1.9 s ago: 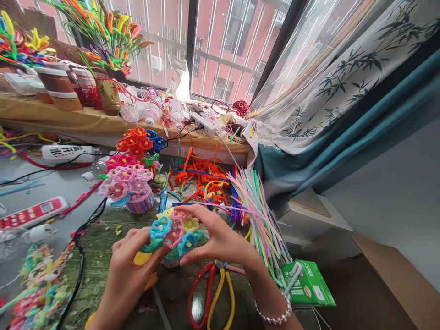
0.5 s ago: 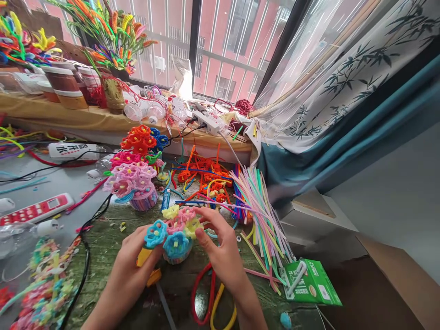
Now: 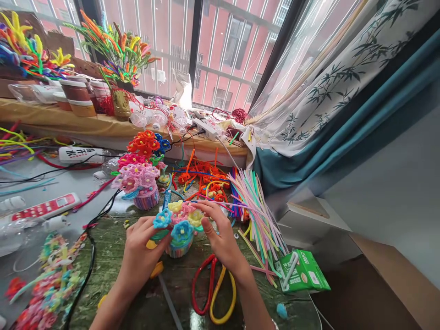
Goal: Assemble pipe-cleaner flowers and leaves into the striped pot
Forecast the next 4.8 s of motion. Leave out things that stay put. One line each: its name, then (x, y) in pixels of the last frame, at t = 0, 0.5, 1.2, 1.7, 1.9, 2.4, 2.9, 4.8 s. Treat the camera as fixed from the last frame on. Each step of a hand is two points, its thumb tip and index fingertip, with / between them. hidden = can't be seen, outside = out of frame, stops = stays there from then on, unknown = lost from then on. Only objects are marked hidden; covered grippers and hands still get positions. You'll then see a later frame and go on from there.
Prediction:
striped pot with blue, pink and yellow pipe-cleaner flowers: (179, 231) (178, 233) (177, 233) (177, 234) (178, 234) (178, 234) (179, 233) (176, 260)
left hand: (171, 230)/(173, 228) (170, 229)/(173, 227) (172, 227)/(173, 227) (166, 233)/(170, 223) (177, 242)/(164, 217) (167, 237)/(164, 221) (173, 243)/(168, 216) (155, 286)/(157, 264)
right hand: (201, 219)/(191, 206) (192, 234)/(202, 211) (189, 248)/(174, 246) (198, 231)/(184, 232) (206, 216)/(193, 209) (185, 224)/(181, 222) (200, 223)/(201, 200) (197, 281)/(179, 240)

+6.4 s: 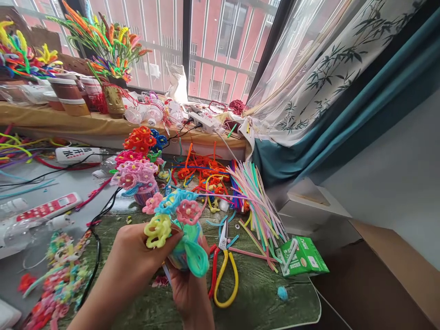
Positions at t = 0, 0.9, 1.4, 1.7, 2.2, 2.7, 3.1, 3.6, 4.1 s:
striped pot with blue, pink and yellow pipe-cleaner flowers: (181, 233) (185, 216) (198, 223) (185, 226) (184, 231) stops
right hand: (201, 236)/(186, 230) (185, 244)/(197, 212) (174, 246)/(184, 226) (162, 252)/(170, 232) (188, 253)/(204, 214) (190, 222)/(188, 213) (182, 221)/(186, 223) (189, 225)/(191, 229) (186, 223)/(193, 230)

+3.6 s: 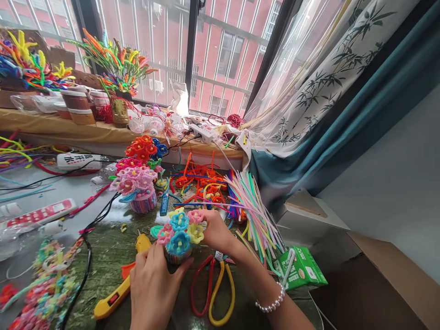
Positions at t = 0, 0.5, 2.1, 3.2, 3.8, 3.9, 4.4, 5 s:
left hand: (184, 255)/(169, 249) (186, 252)/(175, 251) (175, 243)/(177, 236) (174, 245)/(164, 264) (174, 246)/(165, 266) (176, 246)/(167, 264) (180, 248)/(172, 259) (185, 249)/(177, 259)
right hand: (186, 232)/(188, 236) (183, 231)/(190, 238) (167, 275)/(183, 227) (167, 277)/(186, 233) (163, 282)/(184, 233) (162, 282)/(185, 234) (161, 286)/(183, 238) (160, 293)/(181, 237)

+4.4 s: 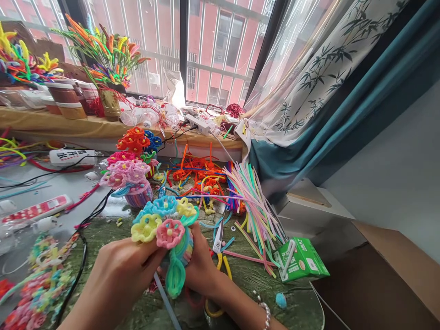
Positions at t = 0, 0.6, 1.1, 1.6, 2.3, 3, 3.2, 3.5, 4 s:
left hand: (169, 243)/(163, 253) (171, 245)/(167, 254) (167, 252)/(164, 256) (167, 252)/(151, 238) (165, 247)/(164, 255) (164, 238)/(166, 247) (167, 237)/(167, 245) (167, 239)/(167, 248) (170, 239)/(173, 241)
right hand: (152, 280)/(176, 232) (150, 287)/(173, 231) (154, 289)/(167, 224) (168, 266)/(164, 235) (161, 266)/(163, 239) (164, 262)/(164, 239) (165, 262)/(164, 235) (165, 263)/(164, 237) (164, 264)/(163, 241)

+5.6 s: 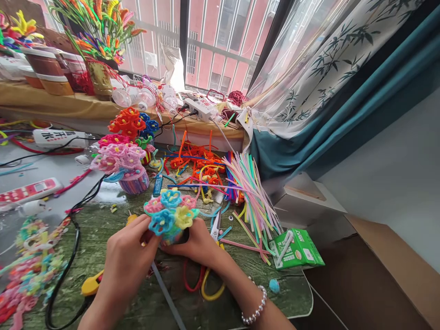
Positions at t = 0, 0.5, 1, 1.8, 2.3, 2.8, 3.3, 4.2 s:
left hand: (161, 226)/(162, 236) (165, 217)/(159, 230) (164, 216)/(162, 225) (170, 223)/(166, 236) (172, 222)/(170, 236) (171, 218)/(165, 234) (167, 220)/(161, 236) (170, 222)/(159, 246)

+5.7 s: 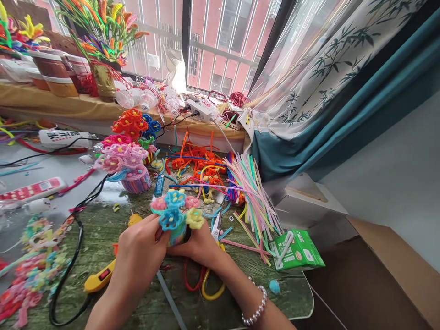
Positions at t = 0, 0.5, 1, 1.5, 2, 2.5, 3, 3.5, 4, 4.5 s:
striped pot with blue, pink and yellow pipe-cleaner flowers: (176, 218) (176, 220) (177, 217) (175, 220) (175, 220) (174, 220) (171, 223) (170, 225) (167, 224) (164, 225)
left hand: (168, 223)/(160, 244) (166, 228)/(169, 242) (171, 218)/(165, 234) (166, 226)/(158, 244) (166, 227)/(160, 249) (164, 229)/(156, 249) (154, 239)/(161, 243) (163, 232)/(161, 236) (167, 232)/(159, 233) (156, 223)/(152, 220)
right hand: (159, 251)/(162, 226) (160, 252)/(163, 227) (160, 251)/(163, 225) (158, 252)/(161, 227) (158, 253)/(161, 227) (158, 254)/(160, 231) (160, 255)/(159, 231) (168, 253)/(170, 222) (183, 221)/(184, 232) (179, 225)/(177, 233)

